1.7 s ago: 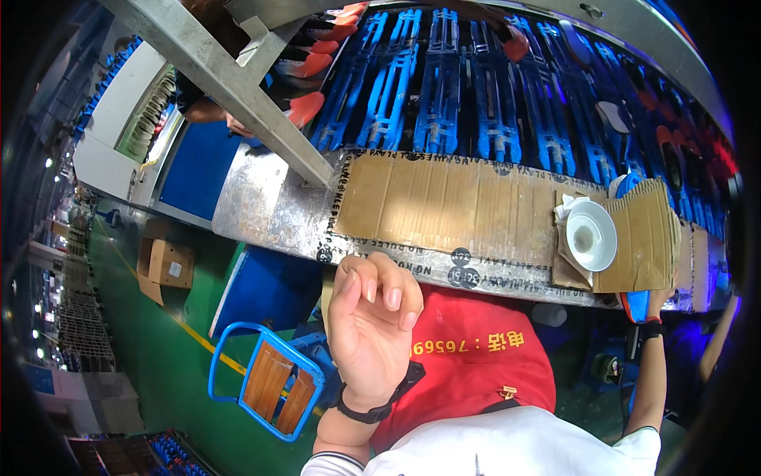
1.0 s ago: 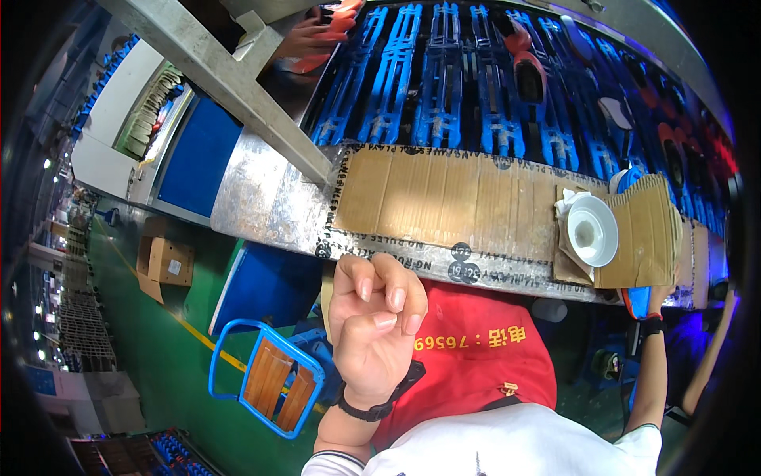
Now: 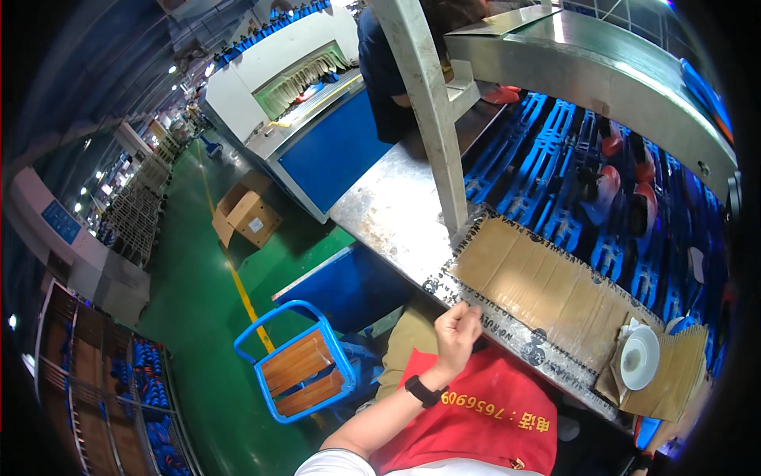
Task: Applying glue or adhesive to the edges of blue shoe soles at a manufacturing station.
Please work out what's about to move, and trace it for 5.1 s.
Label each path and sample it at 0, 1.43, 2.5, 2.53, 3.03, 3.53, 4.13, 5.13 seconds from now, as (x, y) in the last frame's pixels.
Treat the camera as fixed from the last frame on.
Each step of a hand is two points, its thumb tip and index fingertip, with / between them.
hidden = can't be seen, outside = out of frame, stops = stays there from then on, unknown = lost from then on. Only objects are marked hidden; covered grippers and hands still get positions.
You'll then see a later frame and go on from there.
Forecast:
left hand: (475, 310)/(466, 329) (435, 318)/(427, 318) stops
right hand: (652, 319)/(668, 310) (678, 407)/(681, 405) unknown

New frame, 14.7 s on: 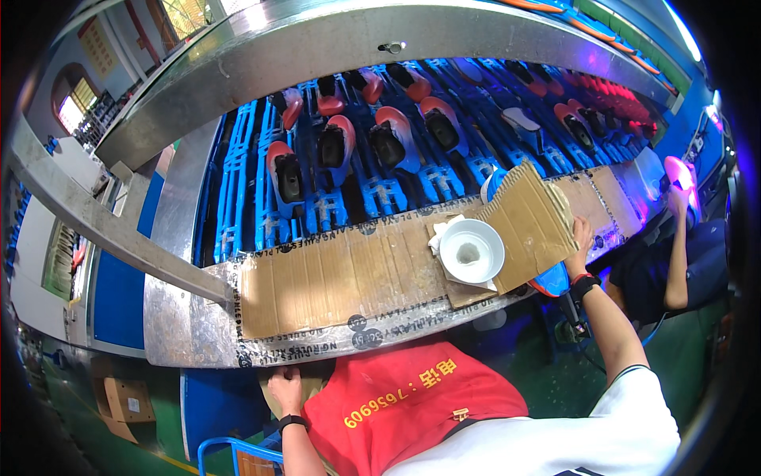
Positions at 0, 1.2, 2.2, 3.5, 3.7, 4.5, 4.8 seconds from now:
small metal glue brush: hidden hidden hidden hidden hidden (629, 189) (531, 235)
left hand: (294, 371)/(289, 373) (291, 372)/(287, 375) (291, 372)/(285, 375) (282, 375)/(281, 383) (272, 373)/(275, 386) (162, 341)/(182, 343) (176, 336)/(194, 331)

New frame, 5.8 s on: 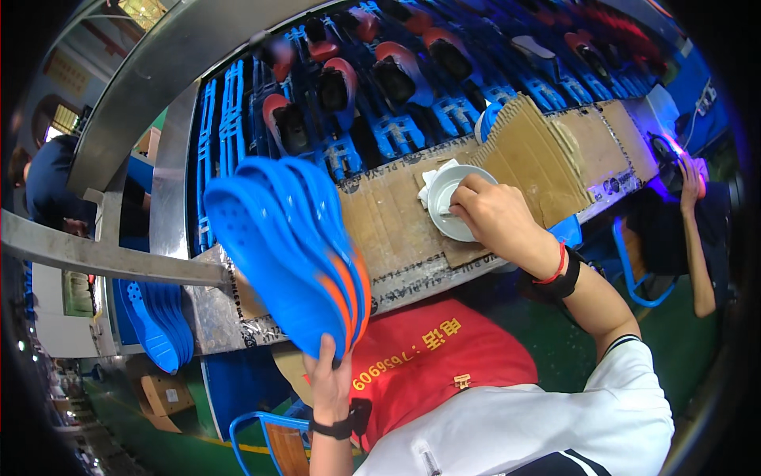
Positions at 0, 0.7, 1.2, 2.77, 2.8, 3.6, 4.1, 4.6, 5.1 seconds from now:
small metal glue brush: (449, 213) (450, 211) (454, 209) (419, 273) (419, 272) (515, 202) (494, 226) (456, 245) (459, 258)
stack of blue and orange soles: (297, 252) (332, 230) (344, 208) stops
stack of blue soles: (157, 321) (157, 321) (157, 321) (157, 321) (157, 321) (157, 321) (157, 321) (166, 307) (181, 316)
blue shoe sole: hidden (312, 238) (269, 245) (280, 202) (282, 202) (338, 114) outside stops
left hand: (323, 338)/(315, 315) (333, 299)/(313, 279) (348, 299)/(309, 265) (376, 292)/(334, 268) (376, 292)/(334, 268) (413, 251)/(330, 183) (304, 15)/outside (158, 348)/(169, 348) (204, 348)/(206, 335)
right hand: (459, 210)/(465, 204) (470, 214)/(464, 205) (466, 209)/(467, 201) (443, 278)/(439, 268) (445, 276)/(440, 266) (530, 218)/(540, 207) (508, 239)/(516, 231) (480, 252)/(482, 249) (481, 264)/(483, 261)

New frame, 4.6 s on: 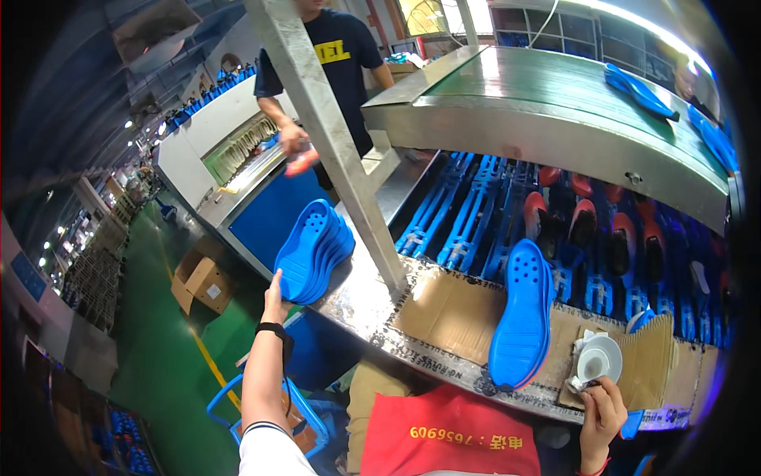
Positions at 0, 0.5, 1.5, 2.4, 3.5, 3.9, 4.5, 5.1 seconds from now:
small metal glue brush: (581, 384) (576, 394) (568, 395) (527, 394) (567, 389) (629, 394) (586, 369) (592, 369)
stack of blue soles: (312, 252) (333, 274) (406, 291) (436, 301) stops
blue shoe sole: (520, 314) (520, 314) (520, 314) (459, 283) (495, 291) (644, 98) hidden hidden
blue shoe sole: hidden hidden hidden (548, 302) (548, 302) (548, 302) (503, 315) (501, 301)
left hand: (277, 269)/(280, 277) (329, 311)/(335, 304) (374, 321)/(362, 301) (494, 392)/(487, 372) (520, 393)/(509, 356) (689, 155)/(682, 153) (481, 362)/(474, 343) (491, 354)/(487, 327)
right hand: (589, 398)/(594, 396) (584, 406)/(588, 404) (573, 407)/(580, 402) (533, 410)/(542, 402) (573, 403)/(582, 397) (631, 405)/(639, 401) (590, 371)/(594, 370) (596, 373)/(599, 371)

